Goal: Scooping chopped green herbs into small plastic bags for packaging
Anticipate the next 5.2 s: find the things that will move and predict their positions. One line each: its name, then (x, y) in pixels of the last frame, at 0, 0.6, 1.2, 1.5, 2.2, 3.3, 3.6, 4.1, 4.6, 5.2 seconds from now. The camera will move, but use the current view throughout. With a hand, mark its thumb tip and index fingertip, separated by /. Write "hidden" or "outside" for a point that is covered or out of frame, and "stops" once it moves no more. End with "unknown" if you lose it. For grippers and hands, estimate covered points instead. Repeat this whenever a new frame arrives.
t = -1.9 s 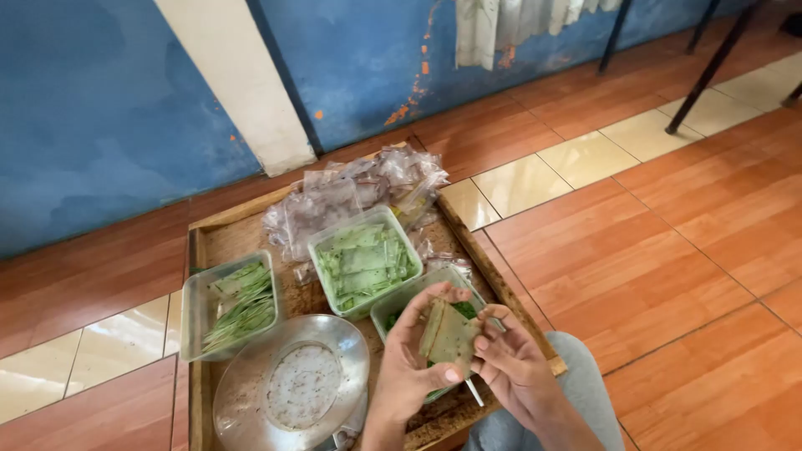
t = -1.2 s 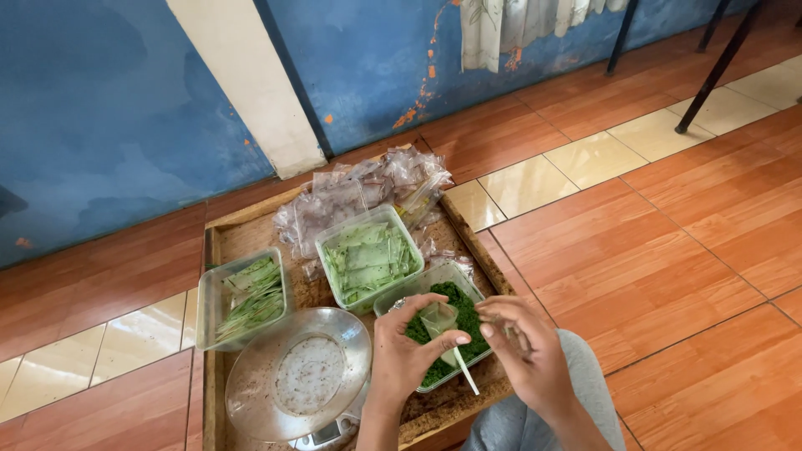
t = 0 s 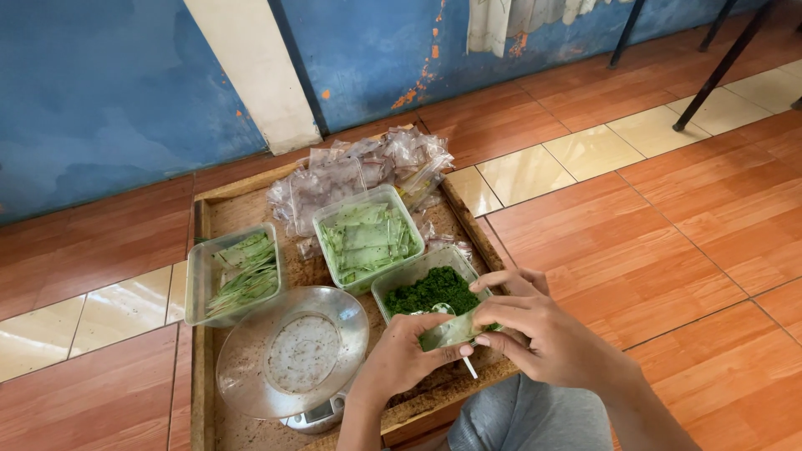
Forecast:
small green-stained plastic bag: (451, 331) (457, 330) (456, 347) (460, 350) (405, 288) (417, 298) (410, 295) stops
white plastic spoon: (464, 356) (464, 356) (464, 356) (464, 356) (464, 356) (447, 278) (453, 252) (446, 261) (453, 272) (437, 279)
left hand: (474, 350)/(472, 336) (481, 366)/(468, 307) (471, 375)/(470, 347) (489, 380)/(473, 350) (432, 277)/(426, 279) (444, 291)/(433, 290) (437, 287)/(430, 288) (434, 283)/(426, 283) stops
right hand: (476, 339)/(473, 342) (485, 343)/(484, 349) (470, 371)/(483, 376) (460, 403)/(483, 383) (453, 384)/(465, 334) (465, 274)/(471, 276) (469, 250)/(476, 253) (454, 261)/(454, 258) (463, 262)/(464, 269) (449, 279)/(448, 286)

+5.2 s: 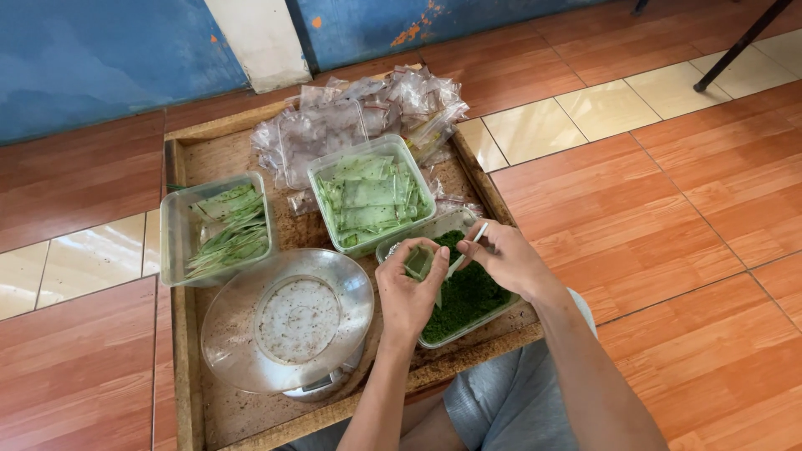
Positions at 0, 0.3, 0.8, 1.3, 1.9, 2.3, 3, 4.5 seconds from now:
white plastic spoon: (464, 254) (462, 256) (478, 242) (478, 246) (486, 244) (478, 245) (466, 258) (508, 258)
right hand: (462, 248)/(461, 255) (455, 252)/(457, 261) (479, 233)/(478, 233) (483, 238)/(480, 245) (491, 234)/(487, 243) (483, 234)/(486, 239) (470, 246)/(472, 250) (500, 251)/(506, 255)

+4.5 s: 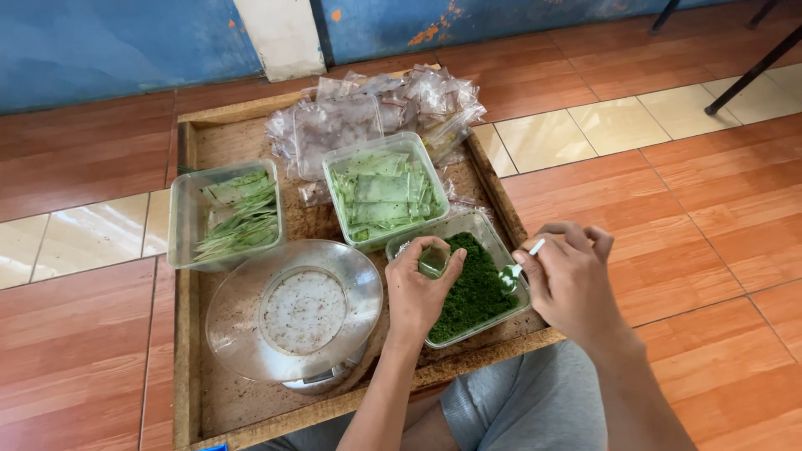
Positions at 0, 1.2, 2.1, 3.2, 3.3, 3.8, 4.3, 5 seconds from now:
white plastic spoon: (524, 261) (524, 266) (522, 272) (498, 283) (505, 282) (493, 311) (501, 303) (522, 284)
right hand: (516, 253)/(522, 258) (517, 261)/(521, 266) (530, 265)/(522, 270) (502, 285)/(494, 284) (510, 284)/(501, 282) (501, 304)/(492, 309) (504, 300)/(496, 306) (529, 283)/(522, 287)

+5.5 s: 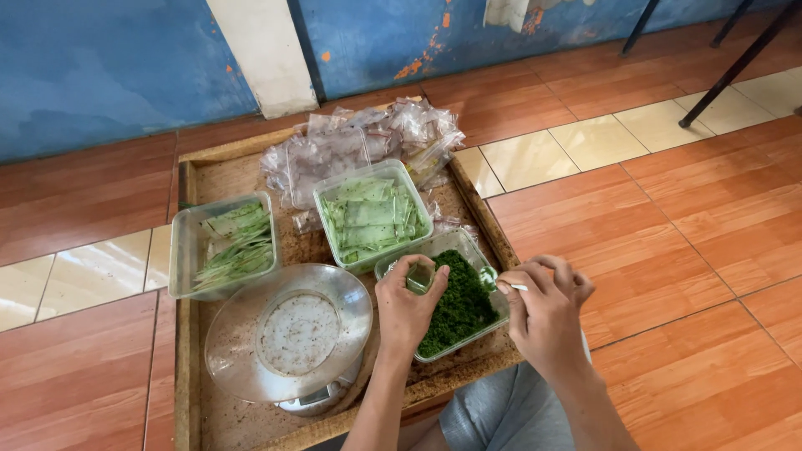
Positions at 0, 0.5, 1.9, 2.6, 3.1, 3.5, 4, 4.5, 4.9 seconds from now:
small green-stained plastic bag: (420, 277) (417, 278) (407, 278) (412, 277) (420, 281) (420, 281) (431, 285) stops
white plastic spoon: (503, 284) (498, 270) (454, 281) (466, 276) (487, 288) (490, 292) (516, 260) (459, 287) (454, 289)
left hand: (445, 269)/(434, 268) (442, 268)/(431, 269) (431, 263)/(425, 265) (438, 265)/(429, 267) (445, 271)/(435, 268) (446, 271)/(437, 274) (456, 285)/(446, 279) stops
right hand: (506, 283)/(499, 288) (495, 268)/(491, 273) (452, 277)/(448, 286) (463, 275)/(461, 280) (489, 282)/(489, 286) (497, 285)/(497, 284) (540, 253)/(534, 254) (465, 292)/(454, 298) (456, 294)/(447, 297)

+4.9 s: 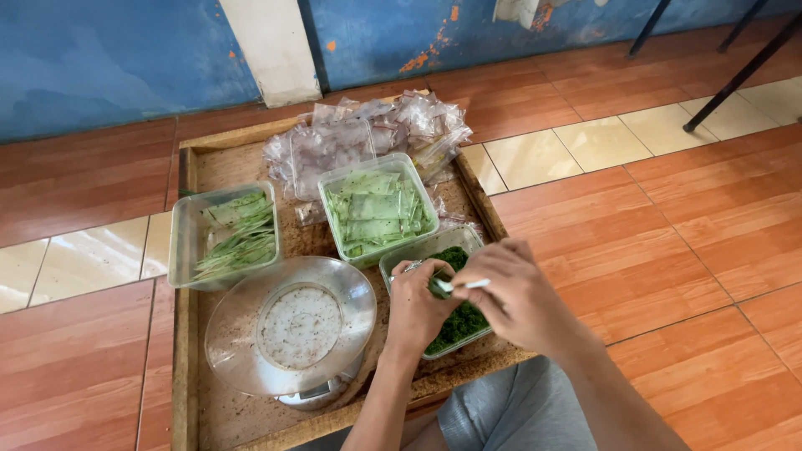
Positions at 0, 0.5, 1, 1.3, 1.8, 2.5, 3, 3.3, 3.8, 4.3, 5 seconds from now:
white plastic spoon: (461, 286) (504, 261) (503, 294) (502, 293) (532, 270) (481, 287) (471, 274) (528, 247) (495, 277) (502, 278) (518, 255)
left hand: (465, 284)/(454, 277) (455, 289)/(444, 276) (459, 278)/(448, 280) (459, 276)/(448, 274) (459, 279)/(450, 277) (463, 288)/(452, 275) (463, 289)/(457, 276) (462, 278)/(455, 278) (457, 273)/(451, 269) (455, 271)/(446, 266) (459, 278)/(452, 264)
right hand: (462, 291)/(454, 294) (521, 256)/(514, 255) (510, 284)/(506, 288) (513, 288)/(509, 287) (557, 265)/(548, 267) (480, 290)/(471, 287) (465, 274)/(459, 279) (546, 246)/(532, 248) (500, 268)/(491, 274) (519, 272)/(507, 277) (544, 244)/(527, 252)

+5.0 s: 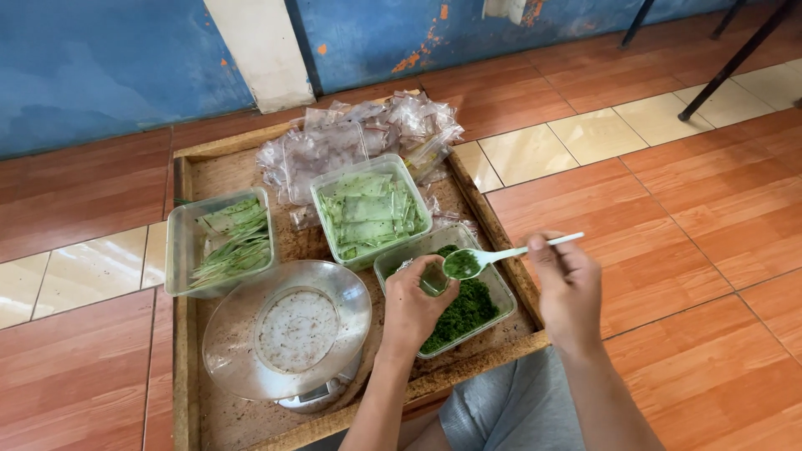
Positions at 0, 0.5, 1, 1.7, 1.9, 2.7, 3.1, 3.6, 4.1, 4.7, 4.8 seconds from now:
white plastic spoon: (511, 252) (451, 295) (460, 285) (462, 282) (494, 273) (502, 304) (495, 307) (492, 309) (510, 301) (505, 263) (480, 272)
left hand: (455, 278)/(448, 264) (460, 284)/(453, 265) (469, 287)/(459, 270) (467, 283)/(462, 271) (464, 282)/(456, 271) (473, 279)/(464, 263) (458, 277)/(447, 260) (456, 278)/(446, 264) (452, 277)/(444, 262) (461, 287)/(454, 260) (467, 288)/(458, 261)
right hand: (536, 241)/(520, 248) (444, 297)/(433, 303) (452, 290)/(447, 286) (451, 286)/(452, 283) (497, 267)/(492, 271) (503, 300)/(507, 295) (497, 304)/(499, 304) (497, 306)/(495, 303) (523, 295)/(521, 289) (512, 254)/(516, 254) (479, 265)/(483, 267)

